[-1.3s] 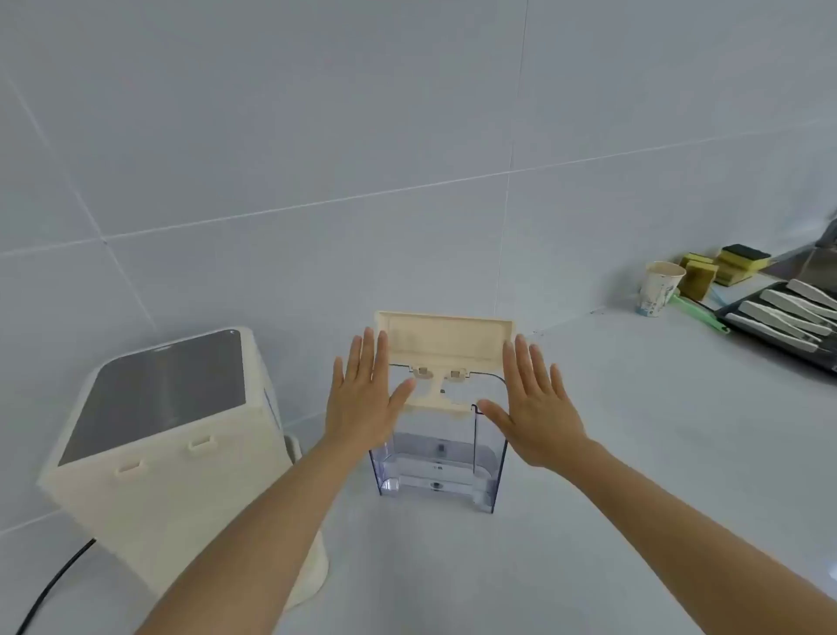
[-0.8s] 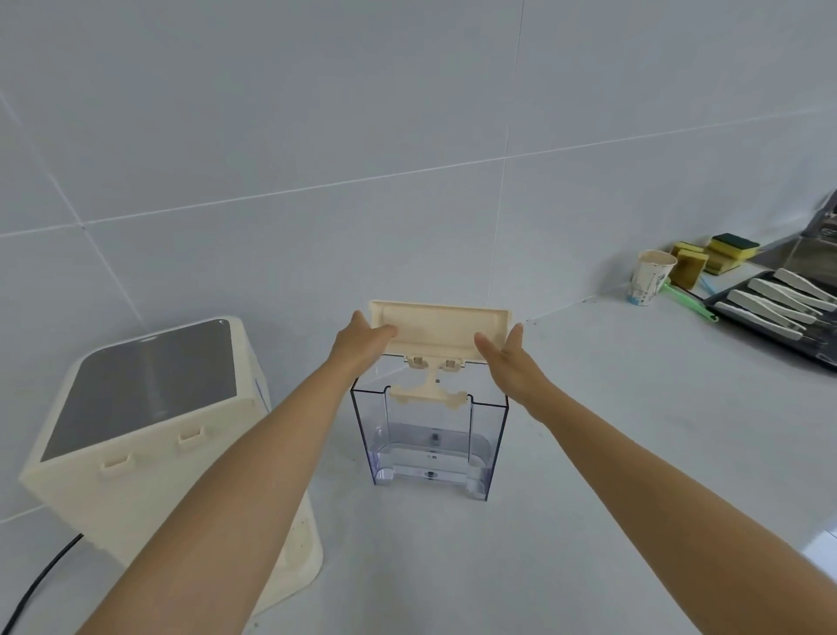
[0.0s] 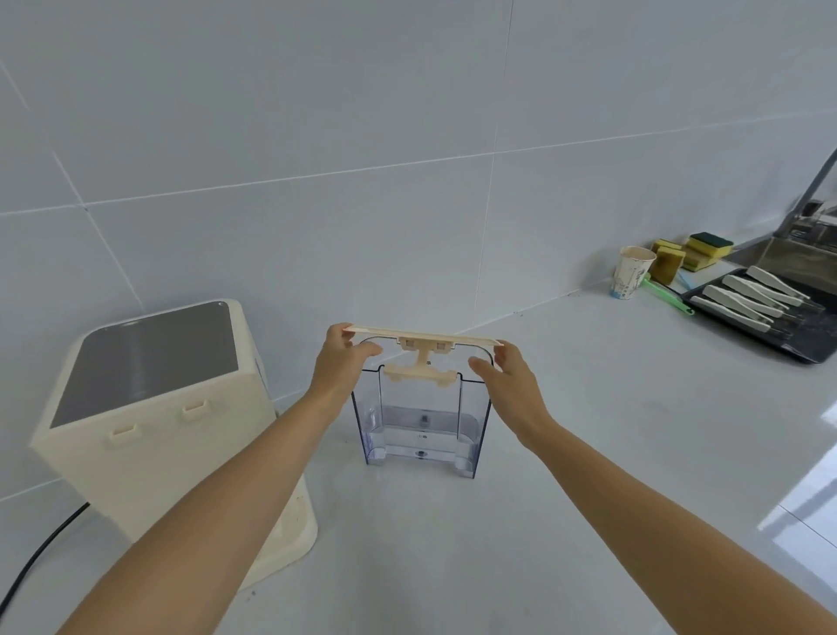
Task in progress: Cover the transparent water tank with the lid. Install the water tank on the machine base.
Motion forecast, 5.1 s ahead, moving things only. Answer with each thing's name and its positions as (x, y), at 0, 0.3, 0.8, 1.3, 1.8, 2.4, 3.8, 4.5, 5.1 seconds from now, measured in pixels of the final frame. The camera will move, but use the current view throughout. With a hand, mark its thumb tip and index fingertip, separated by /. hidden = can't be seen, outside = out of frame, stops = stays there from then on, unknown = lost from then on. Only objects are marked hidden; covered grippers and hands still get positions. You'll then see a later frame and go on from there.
cream tank lid: (425, 338) (423, 353) (422, 357) (421, 358) (419, 362) (411, 370) (402, 375) (414, 375) (414, 374)
transparent water tank: (422, 414) (422, 414) (422, 414) (424, 418) (423, 423) (406, 447) (411, 435) stops
left hand: (377, 344)/(358, 325) (379, 373)/(353, 346) (381, 389)/(335, 351) (422, 360)/(368, 377) (432, 355)/(374, 361) (420, 364)/(416, 356) (374, 416)/(375, 352) (388, 422)/(323, 348) (387, 430)/(357, 375)
right hand: (474, 357)/(488, 340) (468, 389)/(483, 359) (480, 373)/(497, 356) (470, 337)/(487, 325) (450, 371)/(472, 372) (414, 395)/(446, 422) (443, 352)/(424, 335) (440, 385)/(474, 330) (443, 436)/(453, 377)

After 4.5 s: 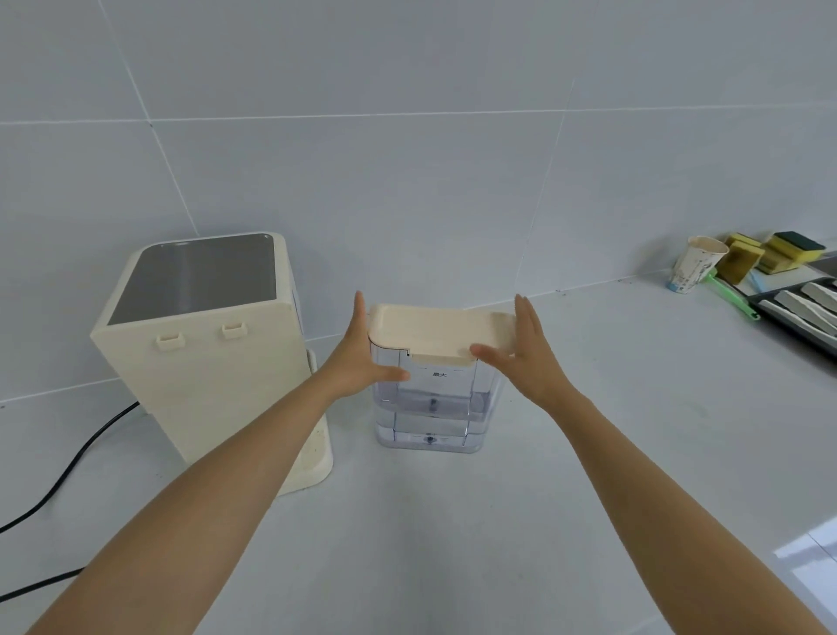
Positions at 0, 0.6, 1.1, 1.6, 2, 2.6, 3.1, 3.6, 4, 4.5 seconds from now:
cream tank lid: (443, 331) (444, 332) (422, 304) (331, 261) (215, 260) (186, 285) (191, 303) (204, 325) (210, 335) (212, 338)
transparent water tank: (437, 395) (436, 396) (420, 375) (339, 361) (240, 365) (216, 378) (218, 393) (229, 410) (231, 417) (233, 420)
left hand: (411, 373)/(357, 293) (410, 381)/(387, 325) (382, 362)/(362, 310) (283, 347)/(252, 314) (164, 354)/(142, 301) (141, 370)/(125, 313) (144, 388)/(128, 332) (159, 407)/(144, 350) (165, 417)/(148, 357) (168, 418)/(148, 363)
right hand: (469, 345)/(513, 295) (463, 396)/(483, 341) (448, 371)/(466, 321) (375, 349)/(397, 289) (274, 351)/(303, 300) (245, 370)/(265, 318) (248, 386)/(267, 331) (253, 400)/(276, 342) (256, 409)/(279, 347) (261, 414)/(285, 361)

